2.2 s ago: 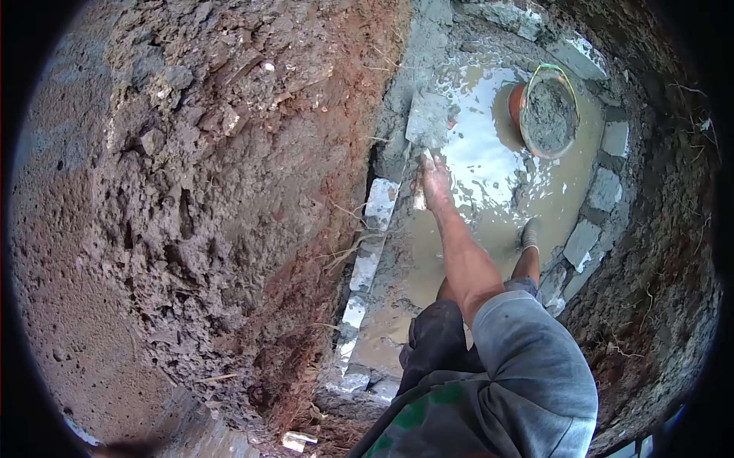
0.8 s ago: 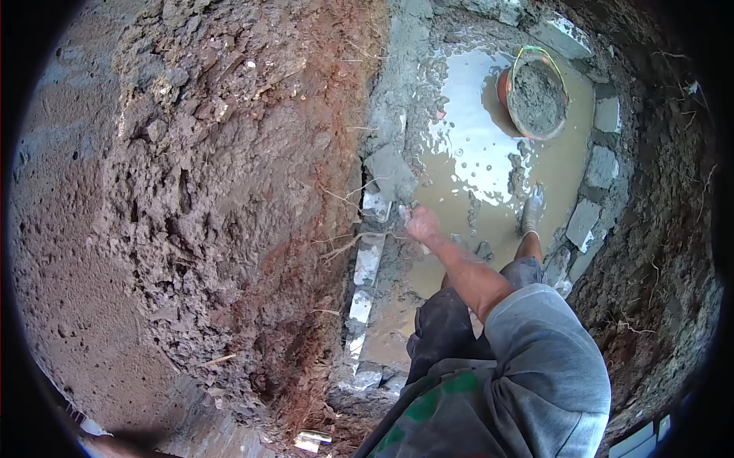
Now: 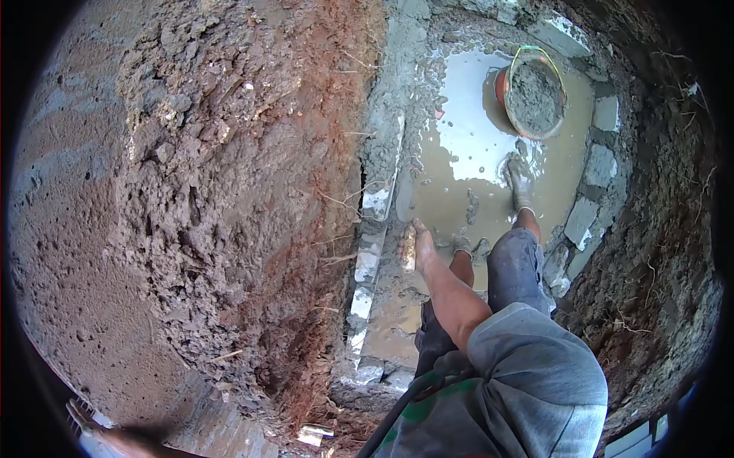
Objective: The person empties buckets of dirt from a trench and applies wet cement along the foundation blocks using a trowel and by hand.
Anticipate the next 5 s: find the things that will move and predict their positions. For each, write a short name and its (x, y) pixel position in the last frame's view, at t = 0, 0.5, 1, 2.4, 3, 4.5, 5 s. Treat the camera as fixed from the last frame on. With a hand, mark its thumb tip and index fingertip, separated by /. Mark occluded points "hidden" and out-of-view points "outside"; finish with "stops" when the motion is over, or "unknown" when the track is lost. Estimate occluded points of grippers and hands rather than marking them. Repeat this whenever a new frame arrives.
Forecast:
metal masonry trowel: (405, 206) (408, 209) hidden (541, 123) (547, 108) (419, 245) (369, 223)
right hand: (416, 217)/(402, 233) (406, 229)/(396, 245) unknown

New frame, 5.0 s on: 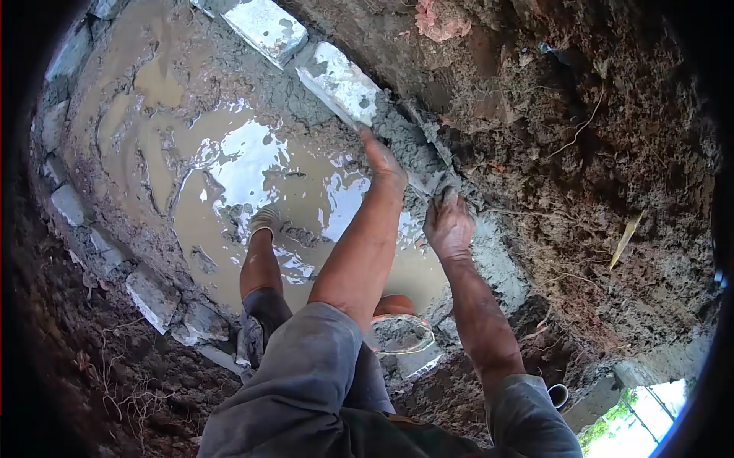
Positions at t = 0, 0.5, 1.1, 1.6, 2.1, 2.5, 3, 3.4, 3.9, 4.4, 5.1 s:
metal masonry trowel: (430, 160) (420, 165) (448, 195) (428, 299) (418, 378) (395, 358) (397, 335) (398, 347) (388, 351) (370, 328) (385, 338)
left hand: (359, 123)/(382, 117) (345, 131)/(376, 121) (380, 118)/(403, 114) (382, 217)/(381, 213) (420, 331)/(405, 316) (417, 329)/(420, 308) (413, 324)/(418, 311) (409, 320)/(414, 308) (410, 324)/(415, 312) stops
right hand: (436, 206)/(448, 198) (439, 211)/(447, 212) (462, 227)/(464, 235) (441, 330)/(434, 327) (395, 398)/(399, 397) (383, 366)/(381, 363) (391, 339)/(394, 337) (389, 356)/(384, 354) (374, 366)/(372, 363) (365, 334)/(360, 332) (378, 349)/(372, 346)

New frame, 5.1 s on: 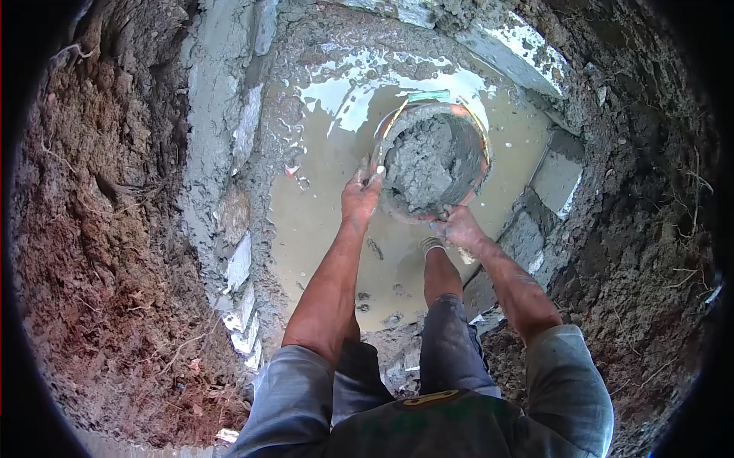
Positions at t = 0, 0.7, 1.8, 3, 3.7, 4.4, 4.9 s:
metal masonry trowel: (429, 195) (392, 298) (224, 339) (223, 357) (231, 341) (225, 344) (227, 323)
left hand: (379, 172)/(367, 163) (273, 318)/(284, 305) (251, 345)/(243, 328) (252, 337)/(241, 324) (250, 342)/(238, 329) (247, 349)/(238, 335) (244, 350)/(234, 335)
right hand: (434, 225)/(440, 219) (436, 343)/(441, 322) (232, 342)/(225, 338) (220, 360)/(216, 357) (240, 346)/(235, 342) (240, 352)/(235, 347) (230, 330)/(234, 319)

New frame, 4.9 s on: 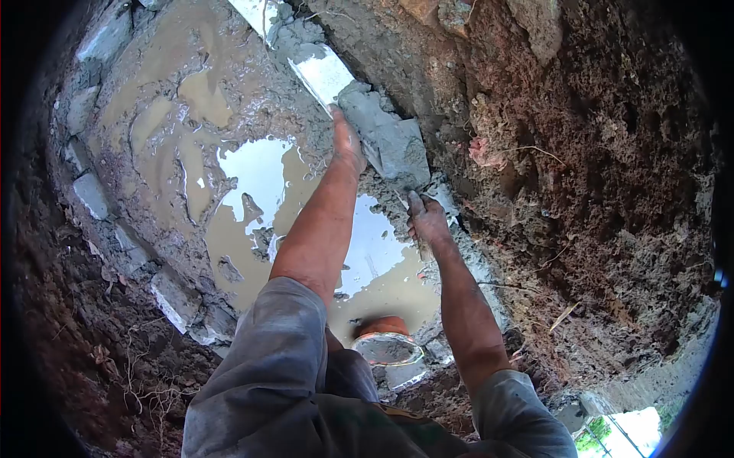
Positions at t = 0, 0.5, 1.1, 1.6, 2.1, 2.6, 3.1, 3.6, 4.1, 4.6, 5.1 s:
metal masonry trowel: (405, 160) (412, 200) (433, 199) (424, 179) (429, 184) (442, 214) (435, 323) (386, 408) (349, 404) (380, 417) (423, 427)
orange mortar bucket: (385, 343) (385, 343) (385, 343) (385, 343) (385, 343) (385, 343) (385, 343) (385, 343) (386, 345) (399, 374) (470, 406)
left hand: (334, 107)/(364, 104) (295, 163)/(302, 168) (274, 243)/(281, 238) (296, 210)/(301, 206) (289, 224)/(290, 221) (284, 228)/(283, 221) (362, 266)/(347, 253) (425, 365)/(431, 343) (400, 348)/(408, 333) (414, 380)/(425, 369) (476, 421)/(476, 418)
right hand: (411, 194)/(411, 208) (414, 231)/(414, 239) (422, 229)/(434, 228) (418, 220)/(428, 216) (422, 221)/(432, 220) (434, 242)/(443, 242) (425, 358)/(427, 353) (366, 415)/(363, 412) (341, 414)/(332, 411) (365, 429)/(360, 427) (410, 437)/(409, 431)

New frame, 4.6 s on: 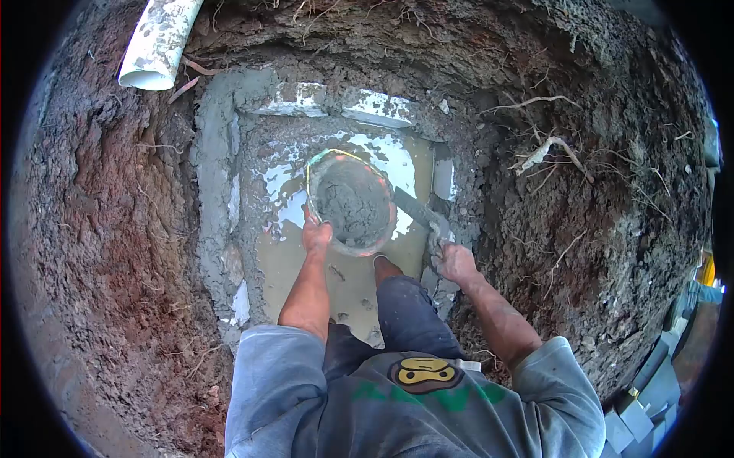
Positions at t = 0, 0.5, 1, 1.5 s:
metal masonry trowel: (421, 216) (367, 219) (240, 243) hidden
orange mortar bucket: (351, 205) (244, 306) outside (289, 442)
left hand: (328, 222)/(311, 207) (239, 346)/(238, 349) outside (306, 456)/(309, 455)
right hand: (434, 260)/(443, 251) (394, 245)/(395, 225) (300, 252)/(286, 220) (280, 294)/(271, 279)

